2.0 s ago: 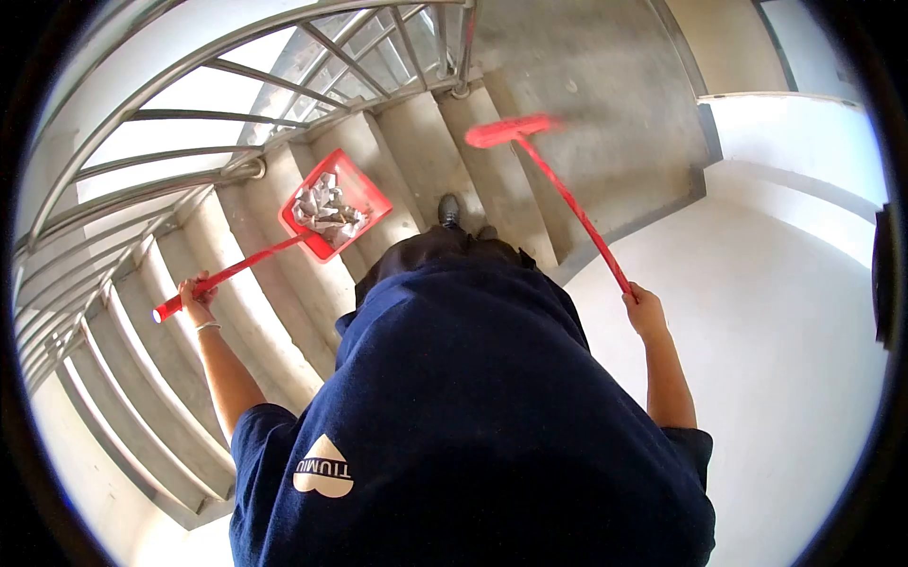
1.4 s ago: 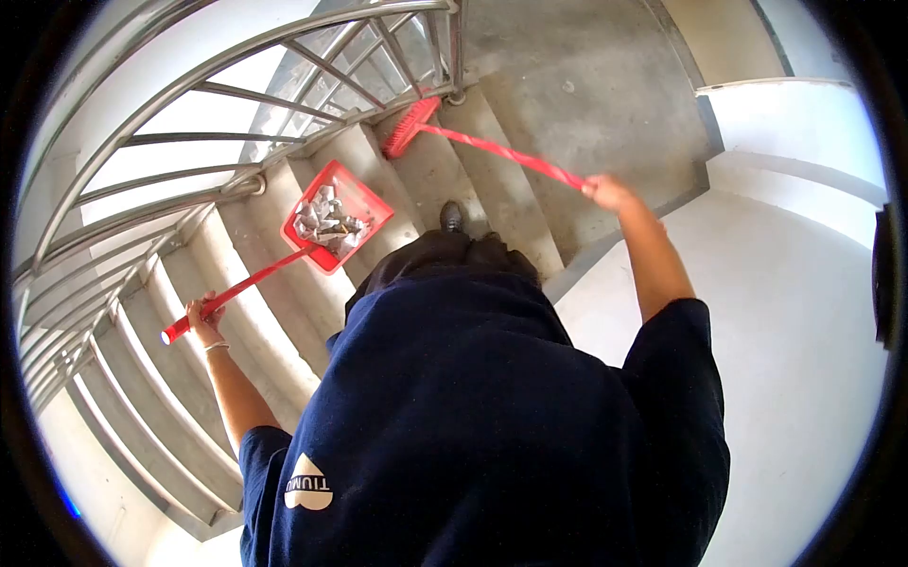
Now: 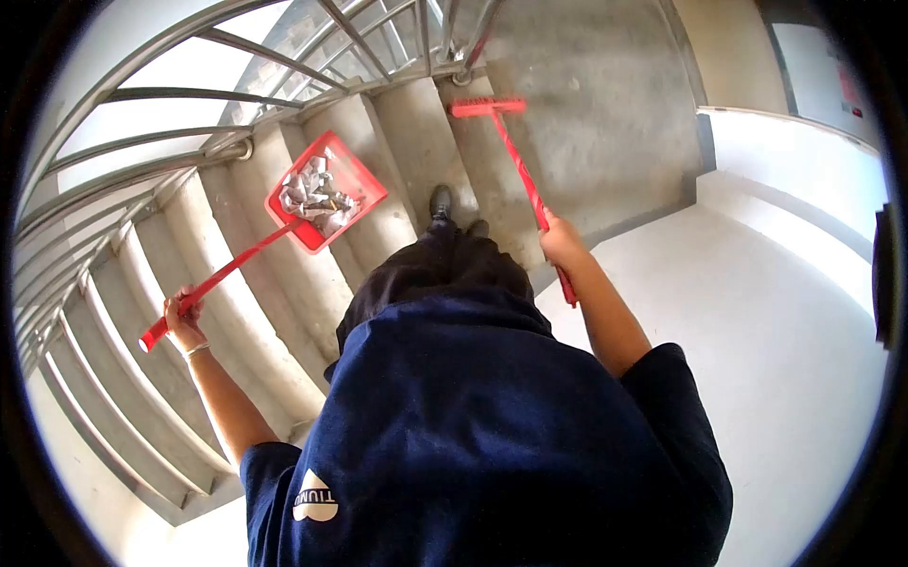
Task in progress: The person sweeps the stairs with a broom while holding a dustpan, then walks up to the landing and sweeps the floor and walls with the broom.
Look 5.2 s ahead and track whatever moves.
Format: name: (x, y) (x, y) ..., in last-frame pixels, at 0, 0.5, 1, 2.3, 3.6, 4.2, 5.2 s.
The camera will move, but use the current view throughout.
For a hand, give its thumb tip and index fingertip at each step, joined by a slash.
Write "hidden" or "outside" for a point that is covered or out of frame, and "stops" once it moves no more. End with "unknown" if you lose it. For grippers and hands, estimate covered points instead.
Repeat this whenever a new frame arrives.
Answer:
red broom: (525, 176) (502, 166) (508, 152) (598, 302) (626, 368) (599, 367) (536, 393)
red long-handled dustpan: (318, 201) (326, 199) (331, 198) (352, 219) (366, 227) (372, 228) (358, 226)
left hand: (171, 297)/(179, 298) (167, 297)/(174, 296) (161, 297)/(172, 298) (168, 270)/(177, 274) (179, 264)/(194, 261) (186, 262)/(198, 260) (241, 209)/(249, 207)
right hand: (539, 230)/(543, 210) (505, 223)/(512, 208) (518, 220)/(524, 211) (630, 368)/(626, 351) (645, 410)/(644, 399) (601, 418)/(600, 420) (447, 483)/(430, 482)

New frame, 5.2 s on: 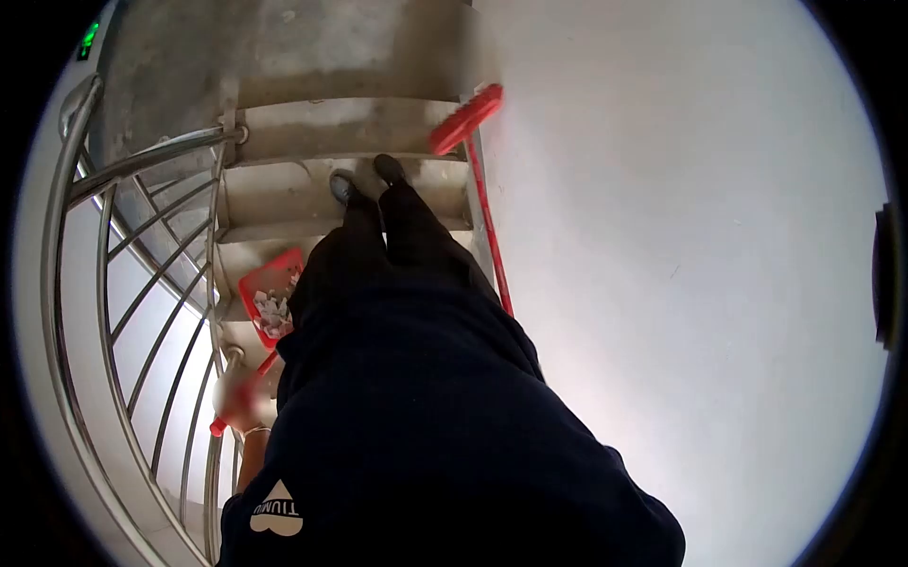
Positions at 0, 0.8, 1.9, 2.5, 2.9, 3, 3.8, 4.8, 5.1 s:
red broom: (485, 210) (447, 152) (507, 143) (489, 129) (465, 147) (478, 141) (458, 140) (396, 68) (334, 56)
red long-handled dustpan: (272, 306) (278, 301) (280, 257) (263, 178) (257, 171) (261, 170) (269, 177) (243, 173) (237, 175)
left hand: (226, 384)/(232, 377) (231, 410)/(237, 401) (256, 386)/(261, 381) (221, 297)/(227, 294) (222, 266)/(227, 265) (222, 260)/(228, 262) (238, 253)/(241, 256) (221, 259)/(229, 261) (232, 255)/(239, 256)
right hand: (517, 350)/(514, 361) (508, 193)/(520, 207) (539, 196)/(552, 210) (508, 183)/(519, 202) (490, 178)/(499, 197) (499, 190)/(508, 208) (478, 176)/(490, 194) (442, 85)/(465, 95) (383, 75)/(399, 85)

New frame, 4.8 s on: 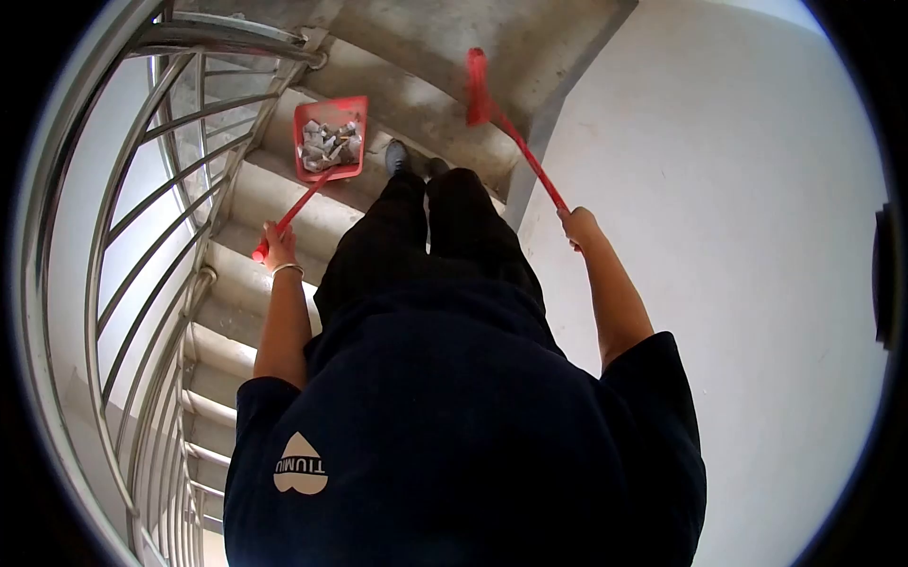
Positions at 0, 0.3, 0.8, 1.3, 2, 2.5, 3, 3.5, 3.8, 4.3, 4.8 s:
red broom: (532, 162) (492, 113) (439, 40) outside outside outside outside outside outside outside outside
red long-handled dustpan: (329, 146) (323, 145) (314, 129) (342, 131) (319, 125) (319, 123) (321, 124) (320, 123) (324, 120) (334, 116) (341, 115)
left hand: (267, 223)/(273, 225) (280, 224)/(286, 227) (256, 253)/(267, 246) (318, 315)/(331, 304) (323, 295)/(332, 285) (318, 293)/(325, 286) (316, 301)/(323, 294) stops
right hand: (559, 208)/(569, 227) (524, 171)/(529, 187) (547, 68)/(555, 66) outside outside outside outside outside outside outside outside

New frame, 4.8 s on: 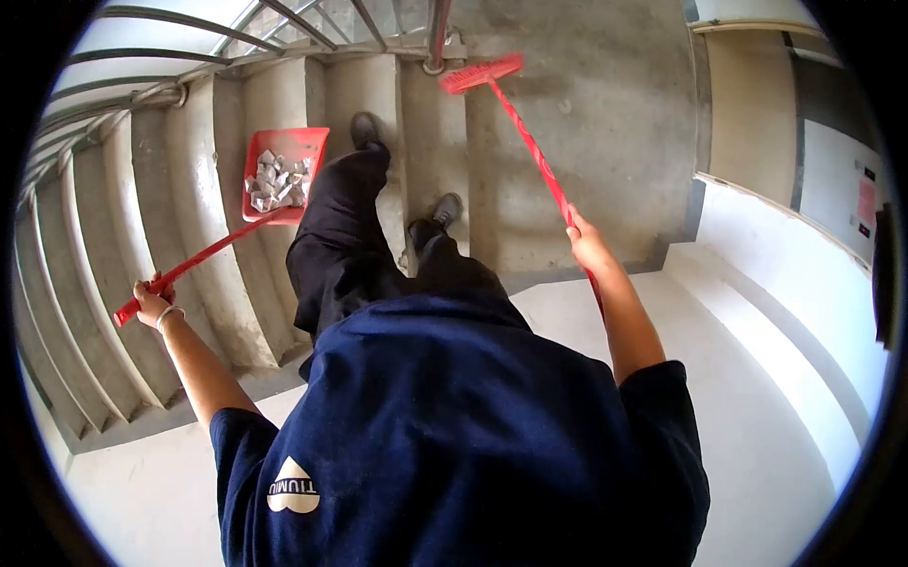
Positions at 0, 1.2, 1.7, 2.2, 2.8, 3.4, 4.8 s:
red broom: (545, 169) (521, 212) (552, 236) (548, 312) (602, 367) (703, 344) (747, 97)
red long-handled dustpan: (279, 184) (284, 182) (283, 182) (294, 196) (444, 178) (565, 97) (594, 8)
left hand: (139, 278)/(147, 280) (139, 280)/(144, 280) (136, 280)/(145, 281) (138, 313)/(153, 318) (300, 204)/(307, 213) (596, 42)/(588, 45) outside
right hand: (564, 232)/(569, 208) (552, 283)/(550, 258) (599, 300)/(597, 285) (572, 353)/(573, 341) (558, 410)/(553, 409) (700, 411)/(709, 412) (751, 131)/(751, 140)

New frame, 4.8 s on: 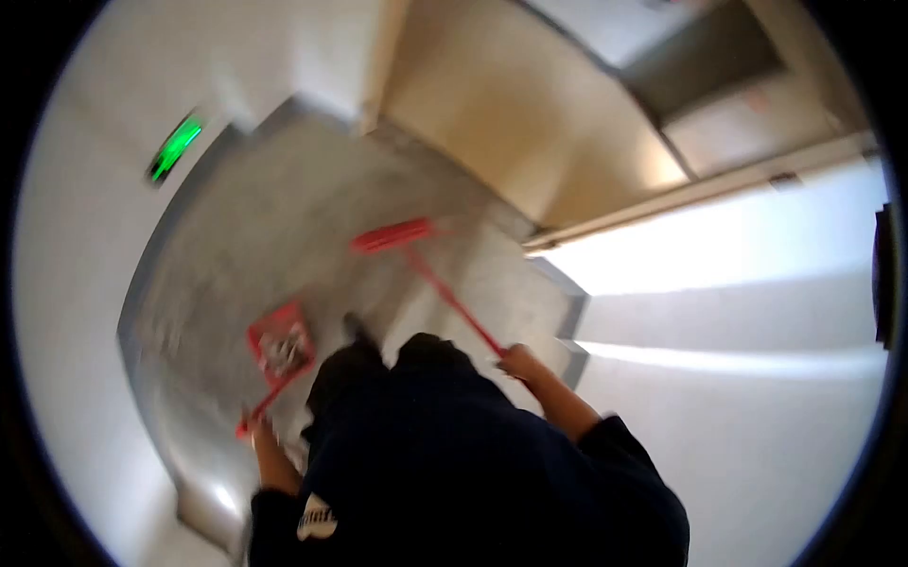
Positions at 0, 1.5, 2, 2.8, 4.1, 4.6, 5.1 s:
red broom: (450, 298) (264, 117) (182, 159) (232, 112) (277, 123) (256, 111) (262, 115)
red long-handled dustpan: (282, 349) (268, 326) (268, 326) (268, 326) (268, 326) hidden hidden
left hand: (243, 408)/(251, 409) (301, 131)/(295, 129) (205, 171)/(201, 170) (262, 116)/(259, 114) (313, 142)/(312, 140) (278, 136)/(278, 138) (288, 141)/(288, 144)
right hand: (495, 366)/(504, 367) (346, 69)/(337, 70) (221, 112)/(221, 116) (283, 79)/(286, 82) (349, 100)/(347, 101) (302, 90)/(302, 96) (314, 92)/(317, 96)

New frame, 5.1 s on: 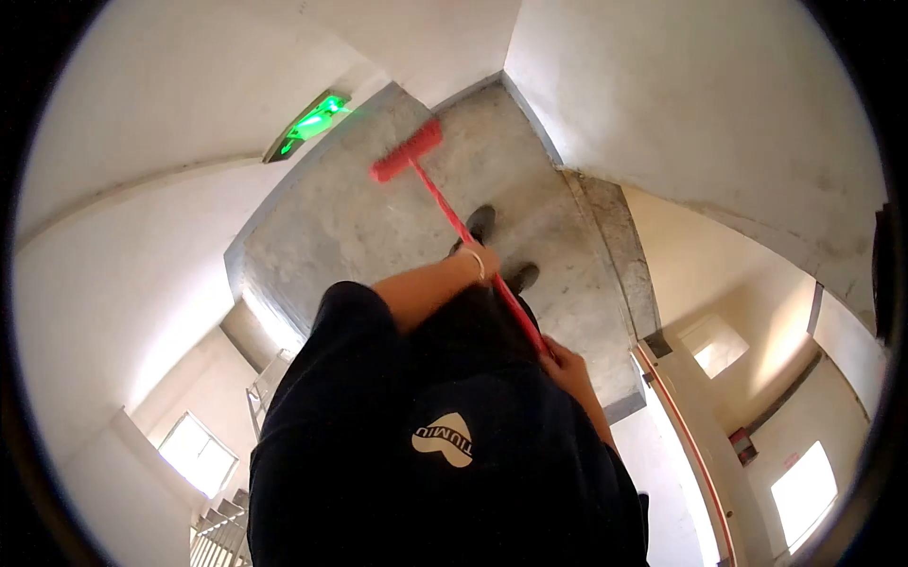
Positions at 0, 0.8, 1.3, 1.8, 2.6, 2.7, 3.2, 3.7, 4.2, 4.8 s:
red broom: (464, 234) (549, 201) (545, 203) (543, 228) (534, 212) (509, 228) (548, 206) (522, 243) (542, 300) (555, 326)
left hand: (488, 280)/(485, 270) (569, 248)/(562, 237) (553, 249)/(550, 241) (552, 275)/(551, 263) (546, 252)/(540, 239) (519, 259)/(513, 247) (553, 242)/(546, 232) (519, 290)/(517, 282) (534, 332)/(536, 325) (543, 344)/(550, 336)
right hand: (543, 357)/(544, 336) (646, 336)/(647, 321) (627, 343)/(625, 333) (619, 369)/(618, 358) (612, 337)/(610, 327) (602, 327)/(599, 322) (623, 337)/(620, 326) (568, 393)/(568, 379) (561, 430)/(562, 415) (550, 437)/(553, 422)

